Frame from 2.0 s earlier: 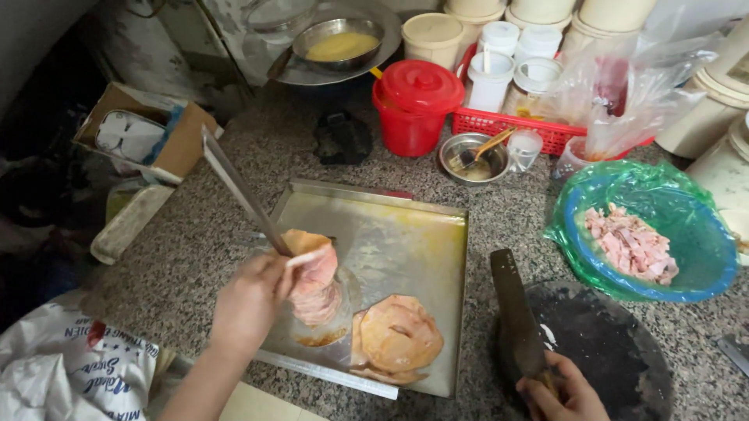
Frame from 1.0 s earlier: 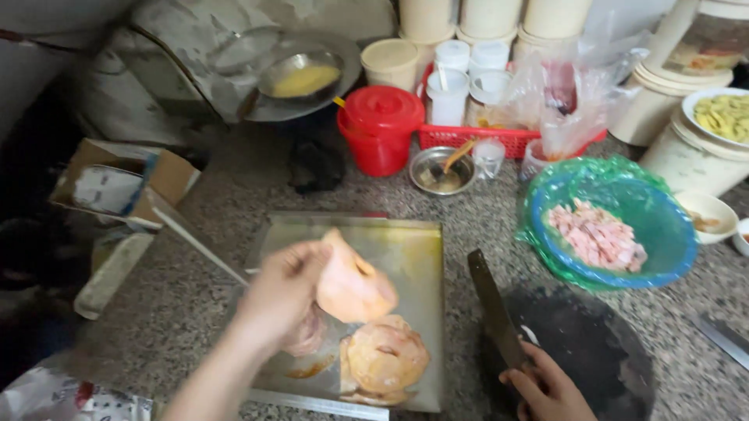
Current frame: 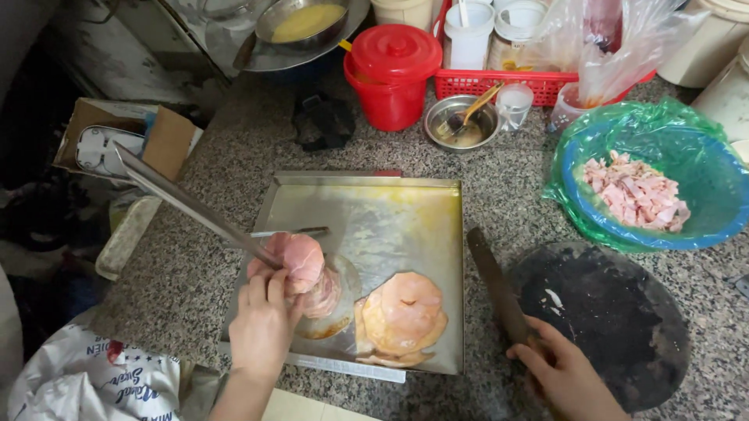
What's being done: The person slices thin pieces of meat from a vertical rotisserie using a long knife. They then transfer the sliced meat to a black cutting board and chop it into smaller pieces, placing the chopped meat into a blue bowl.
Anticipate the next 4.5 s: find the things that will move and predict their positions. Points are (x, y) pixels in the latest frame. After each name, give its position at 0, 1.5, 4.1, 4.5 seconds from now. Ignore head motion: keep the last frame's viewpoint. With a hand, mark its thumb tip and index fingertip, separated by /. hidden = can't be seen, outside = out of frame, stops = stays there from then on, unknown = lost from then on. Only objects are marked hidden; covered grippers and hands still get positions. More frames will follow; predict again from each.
dark-bladed cleaver knife: (501, 298) (464, 285) outside outside
thick round pink meat slice: (289, 262) outside (636, 372) (636, 372)
left hand: (300, 301)/(283, 276) outside unknown
right hand: (518, 346)/(516, 318) (475, 341)/(480, 313) outside outside

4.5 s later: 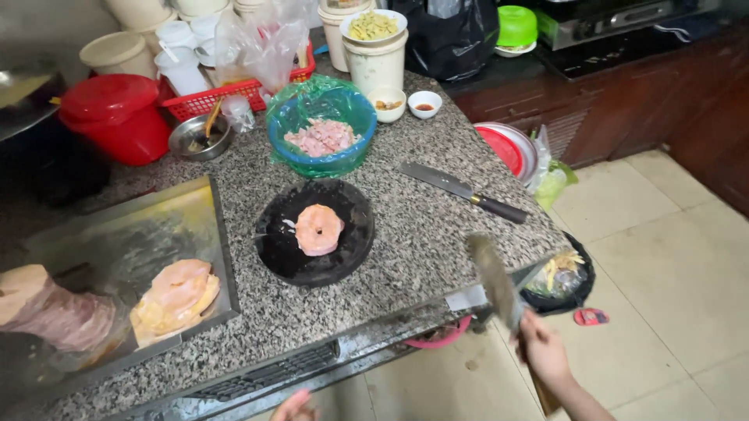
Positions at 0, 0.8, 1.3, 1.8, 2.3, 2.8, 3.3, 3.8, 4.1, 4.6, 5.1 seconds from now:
dark-bladed cleaver knife: (499, 287) (361, 189) (339, 234) (336, 227) (333, 222) (326, 210) (337, 223) (334, 224) (323, 213) (328, 217) (320, 204)
thick round pink meat slice: (318, 229) (319, 209) (320, 205) (322, 206) (321, 198) (320, 201) (321, 207) (315, 204) stops
left hand: (303, 411)/(303, 394) (329, 214)/(329, 214) (323, 214)/(322, 213) (323, 211)/(327, 210) (321, 210)/(322, 208) (323, 206)/(323, 202) (324, 215)/(318, 212) (322, 213)/(317, 211) (322, 211)/(322, 204) stops
right hand: (524, 318)/(515, 309) (385, 228)/(382, 217) (359, 273)/(359, 252) (355, 261)/(352, 242) (349, 251)/(347, 233) (353, 248)/(348, 229) (365, 277)/(362, 247) (360, 258)/(354, 242) (349, 248)/(345, 234) (354, 249)/(351, 241) (342, 235)/(339, 224)

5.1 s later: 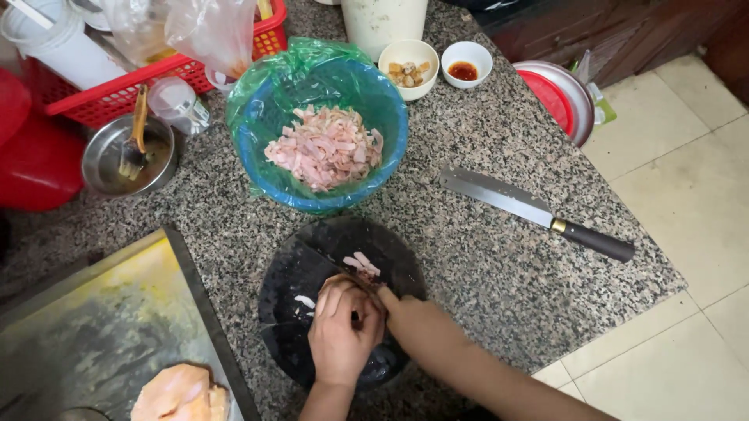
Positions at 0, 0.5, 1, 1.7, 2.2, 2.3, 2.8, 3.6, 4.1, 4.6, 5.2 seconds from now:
dark-bladed cleaver knife: (351, 271) (363, 282) (352, 310) (359, 311) (365, 315) (375, 328) (362, 309) (347, 304) (352, 305) (353, 308) (364, 324)
thick round pink meat slice: (353, 295) (346, 300) (337, 311) (332, 313) stops
left hand: (366, 307)/(364, 297) (370, 339)/(367, 312) (349, 322)/(341, 336) (346, 321)/(342, 329) (347, 320)/(341, 326) (343, 323)/(341, 319) (348, 321)/(345, 319) (343, 322)/(342, 319) (344, 320)/(342, 312) (343, 323)/(342, 321) (347, 322)/(339, 330)
right hand: (392, 321)/(382, 298) (404, 332)/(402, 313) (415, 373)/(392, 331) (421, 376)/(400, 336) (427, 382)/(407, 344) (434, 408)/(416, 352) (415, 370)/(398, 334) (409, 358)/(389, 329) (414, 365)/(391, 330) (413, 368)/(392, 334) (431, 391)/(408, 347)

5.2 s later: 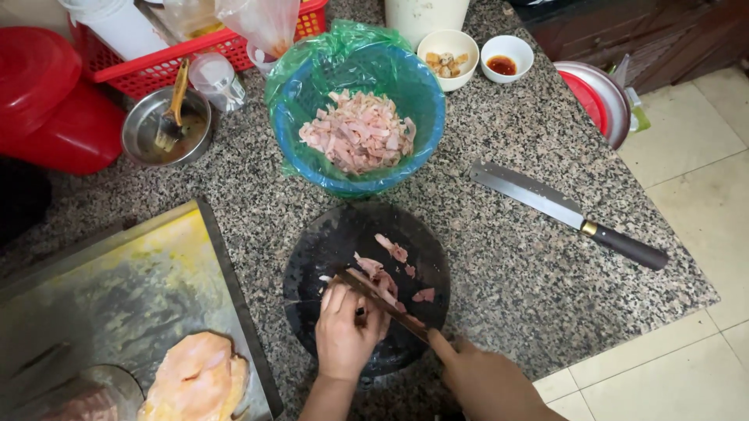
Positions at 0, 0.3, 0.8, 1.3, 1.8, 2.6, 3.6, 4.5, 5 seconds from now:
dark-bladed cleaver knife: (386, 308) (361, 285) (364, 279) (365, 284) (367, 282) (364, 284) (364, 288) (365, 289) (371, 290)
right hand: (450, 378)/(429, 334) (419, 339)/(403, 311) (421, 335)/(403, 306) (421, 341)/(407, 317) (426, 335)/(405, 310) (418, 334)/(401, 308) (422, 337)/(401, 309) (420, 339)/(390, 299) (426, 341)/(401, 299)

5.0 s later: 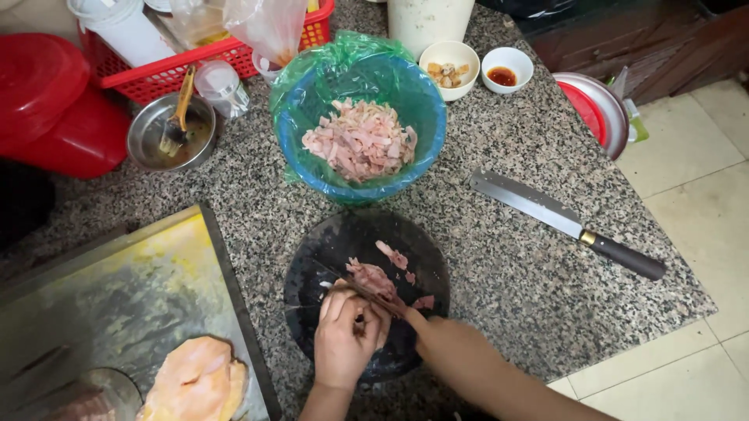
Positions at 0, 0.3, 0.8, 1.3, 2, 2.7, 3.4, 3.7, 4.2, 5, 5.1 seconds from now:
dark-bladed cleaver knife: (370, 295) (383, 313) (377, 302) (384, 287) (380, 308) (397, 324) (354, 291) (382, 319) (370, 307) (387, 322) (384, 319)
right hand: (424, 346)/(400, 304) (449, 374)/(428, 344) (429, 353)/(409, 325) (433, 337)/(420, 310) (438, 365)/(432, 355) outside/(448, 370) (401, 330)/(396, 323) (448, 385)/(437, 358) (436, 361)/(421, 343) (451, 389)/(449, 374) (451, 392)/(441, 369)

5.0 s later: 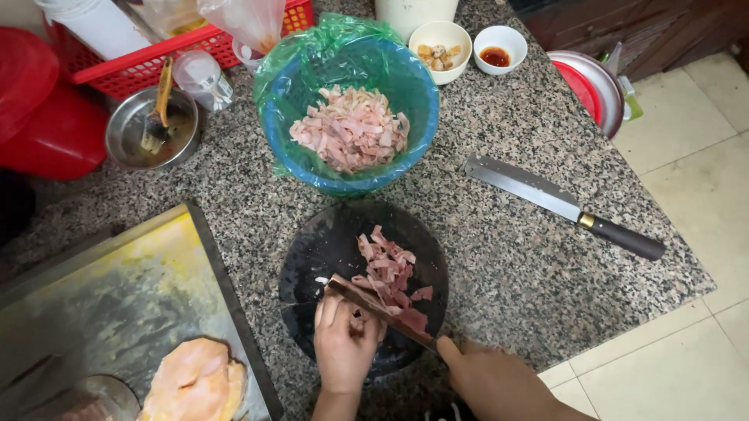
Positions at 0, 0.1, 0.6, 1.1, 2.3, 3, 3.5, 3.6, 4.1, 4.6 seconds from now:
dark-bladed cleaver knife: (386, 316) (383, 313) (381, 310) (386, 297) (356, 294) (386, 282) (389, 315) (385, 313) (361, 298) (366, 297)
right hand: (453, 380)/(450, 364) (453, 383)/(442, 360) (450, 372)/(433, 346) (431, 334)/(443, 329) (419, 340)/(407, 329) (425, 331)/(430, 323) (453, 378)/(453, 361) (460, 376)/(438, 340) (420, 343)/(412, 333) (424, 341)/(418, 331)

